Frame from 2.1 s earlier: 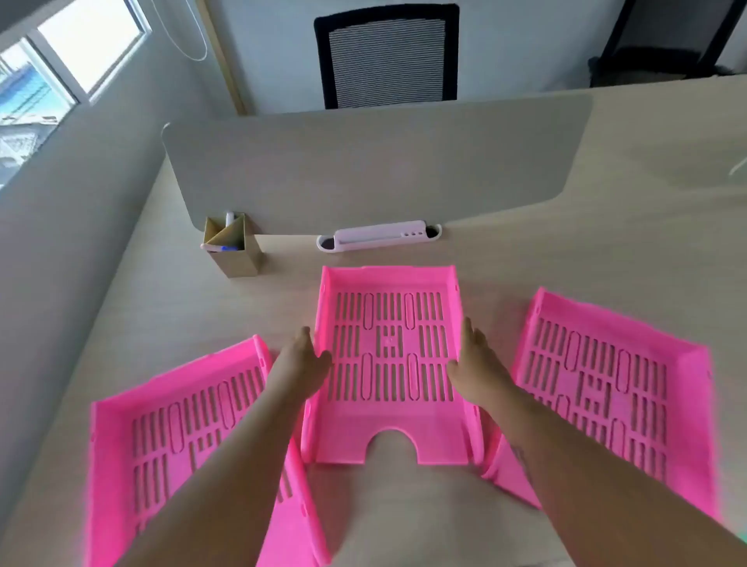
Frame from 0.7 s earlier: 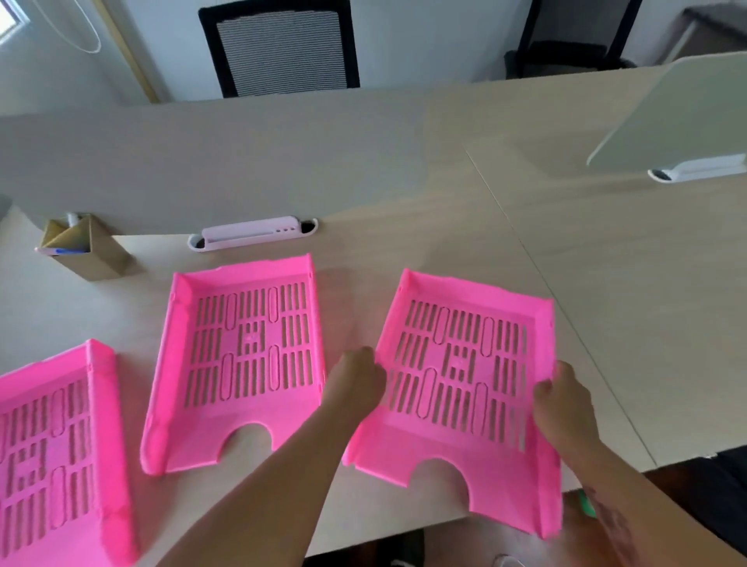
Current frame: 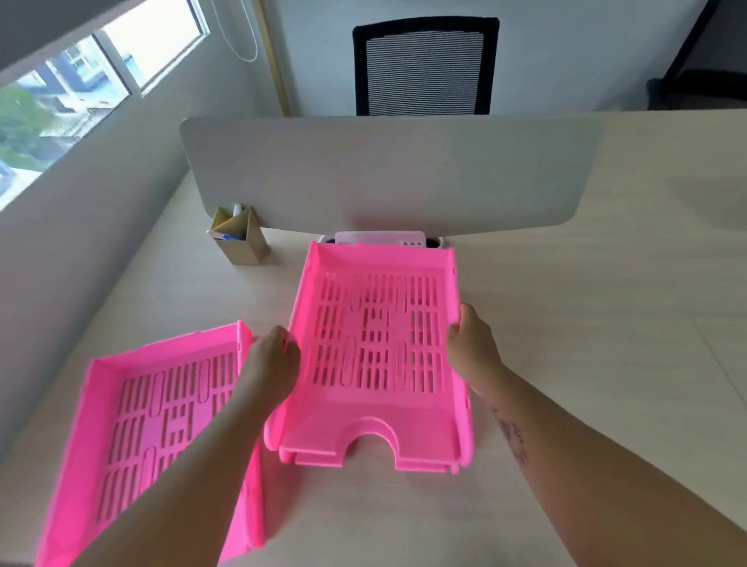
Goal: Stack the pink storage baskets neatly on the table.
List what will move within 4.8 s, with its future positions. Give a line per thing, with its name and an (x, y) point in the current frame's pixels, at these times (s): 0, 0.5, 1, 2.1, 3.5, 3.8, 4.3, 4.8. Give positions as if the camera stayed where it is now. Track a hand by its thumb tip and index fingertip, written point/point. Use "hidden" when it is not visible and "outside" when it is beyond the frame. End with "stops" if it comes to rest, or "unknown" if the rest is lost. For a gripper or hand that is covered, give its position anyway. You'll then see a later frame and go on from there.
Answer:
pink plastic basket tray: (376, 438) (376, 438) (376, 438) (376, 438) (376, 438) (376, 438) (376, 438) (388, 423)
pink plastic basket tray: (376, 345) (366, 343) (363, 341) (393, 400) stops
pink plastic basket tray: (169, 433) (169, 433) (169, 433) (169, 433) (398, 307) (392, 301) (393, 297) (400, 298)
left hand: (288, 338)/(291, 349) (289, 342)/(289, 354) (292, 389)/(302, 389) (134, 518)/(124, 512) (292, 370)/(298, 382) (291, 365)/(298, 378) (299, 383)/(304, 377) (314, 376)/(328, 376)
right hand: (459, 323)/(460, 305) (444, 321)/(453, 306) (442, 385)/(450, 363) (317, 489)/(331, 469) (489, 368)/(495, 331) (485, 364)/(486, 331) (474, 364)/(481, 334) (464, 378)/(450, 381)

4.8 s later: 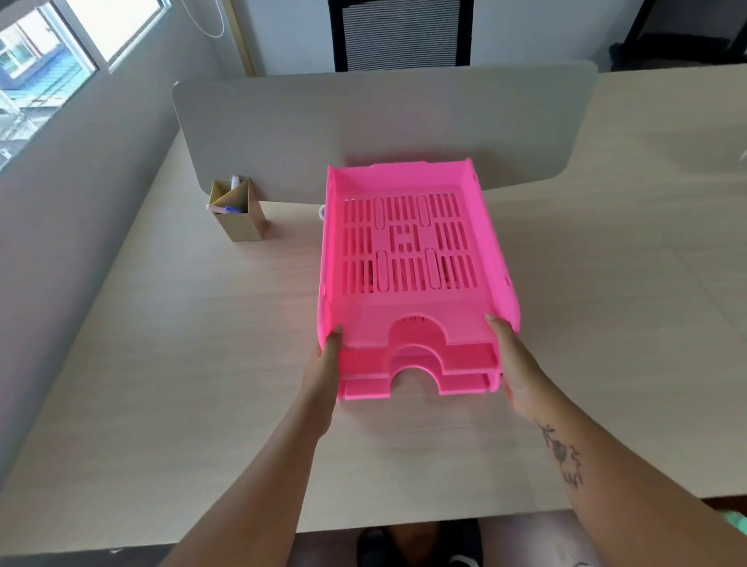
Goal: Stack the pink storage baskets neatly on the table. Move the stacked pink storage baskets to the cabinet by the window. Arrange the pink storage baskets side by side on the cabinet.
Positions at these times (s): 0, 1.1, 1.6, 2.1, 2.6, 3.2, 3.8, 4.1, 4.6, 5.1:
pink plastic basket tray: (414, 368) (294, 406) outside hidden hidden hidden hidden hidden hidden hidden
pink plastic basket tray: (413, 343) (264, 384) outside hidden hidden hidden hidden hidden hidden hidden
pink plastic basket tray: (407, 255) (154, 299) hidden hidden hidden hidden hidden hidden hidden hidden
left hand: (344, 324)/(350, 330) (90, 509)/(147, 475) unknown
right hand: (483, 316)/(468, 324) (323, 267)/(298, 288) unknown

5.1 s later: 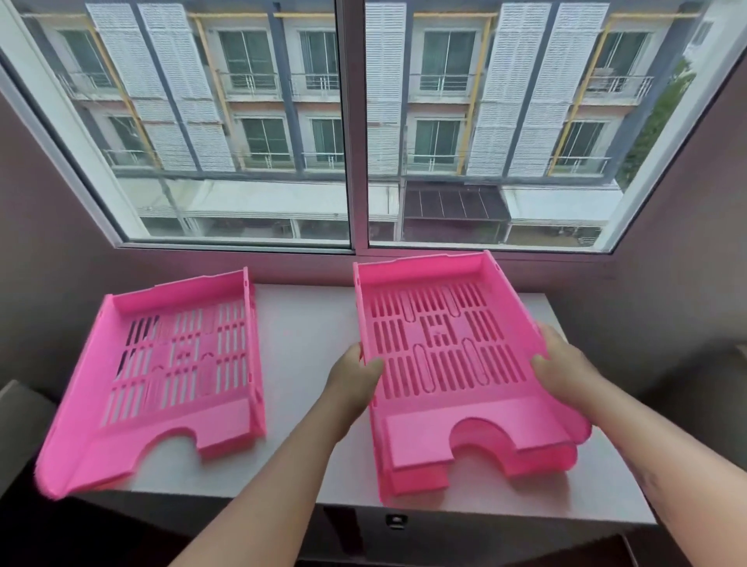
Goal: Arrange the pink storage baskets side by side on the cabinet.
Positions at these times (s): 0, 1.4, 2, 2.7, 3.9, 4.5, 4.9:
pink plastic basket tray: (461, 450) (461, 450) (461, 450) (461, 450) (461, 450) (356, 348) (357, 346)
pink plastic basket tray: (446, 345) (561, 376) (531, 368) (522, 362) (508, 343) (485, 343) (475, 344)
pink plastic basket tray: (177, 365) (177, 365) (177, 365) (177, 365) (177, 365) (169, 362) (206, 336)
left hand: (376, 361)/(389, 350) (489, 355)/(472, 340) (471, 378)/(444, 337) (459, 378)/(432, 343) (452, 387)/(420, 342) (274, 390)/(234, 354) (266, 386)/(249, 349)
right hand: (541, 359)/(528, 325) (677, 430)/(658, 392) (615, 396)/(628, 357) (604, 393)/(606, 353) (490, 386)/(494, 351) (413, 385)/(432, 347) (415, 387)/(433, 351)

